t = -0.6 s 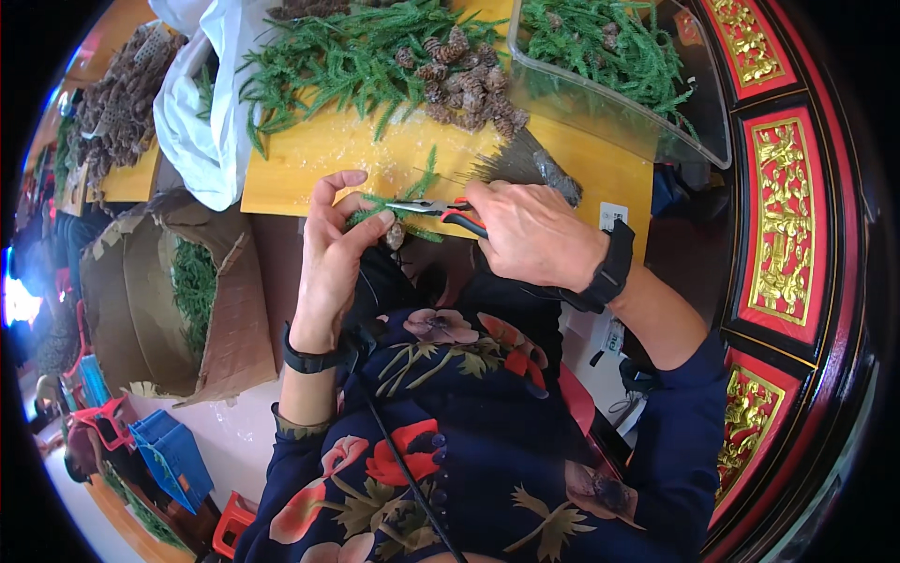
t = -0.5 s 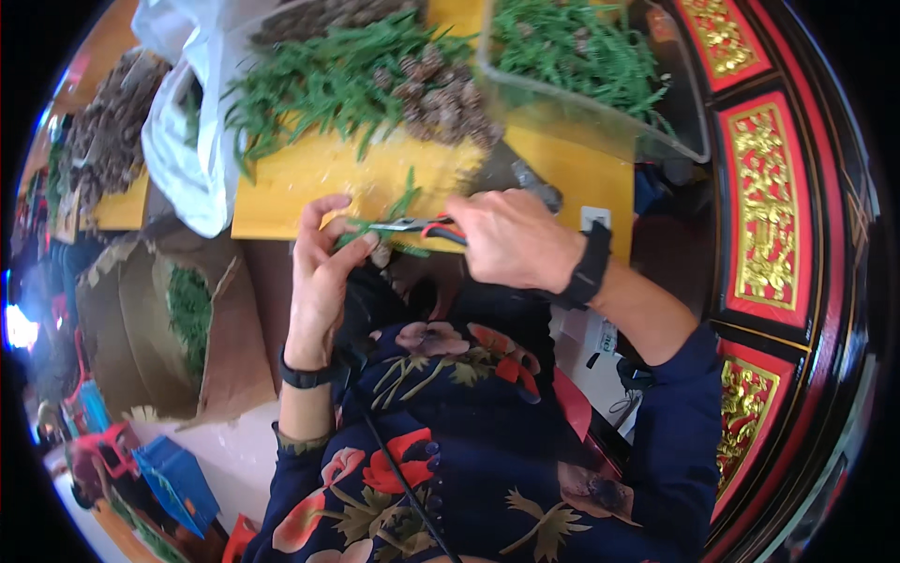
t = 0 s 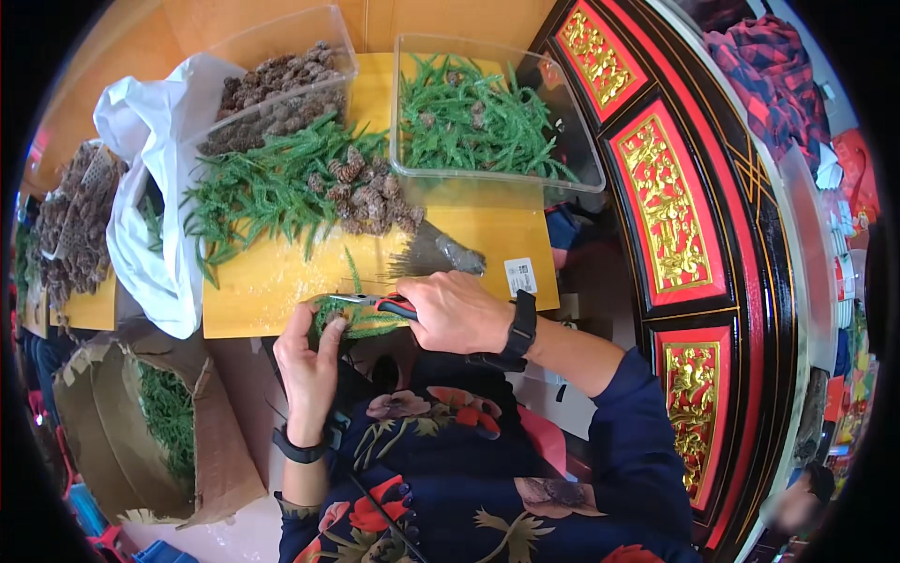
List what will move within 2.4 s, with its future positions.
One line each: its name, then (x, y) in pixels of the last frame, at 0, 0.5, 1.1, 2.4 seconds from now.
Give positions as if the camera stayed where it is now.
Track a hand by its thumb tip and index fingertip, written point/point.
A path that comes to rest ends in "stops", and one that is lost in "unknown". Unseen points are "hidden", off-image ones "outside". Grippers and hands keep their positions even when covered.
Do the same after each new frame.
red and black needle-nose pliers: (377, 301) (570, 87) (531, 249) (499, 260)
green pine sprig with pine cone: (343, 308) (546, 56) hidden hidden
left hand: (339, 330)/(323, 303) (324, 323)/(302, 294) (325, 324)/(314, 304) (314, 343)/(303, 327)
right hand: (419, 315)/(417, 302) (573, 118)/(587, 112) (528, 267)/(550, 248) (356, 323)/(352, 297)

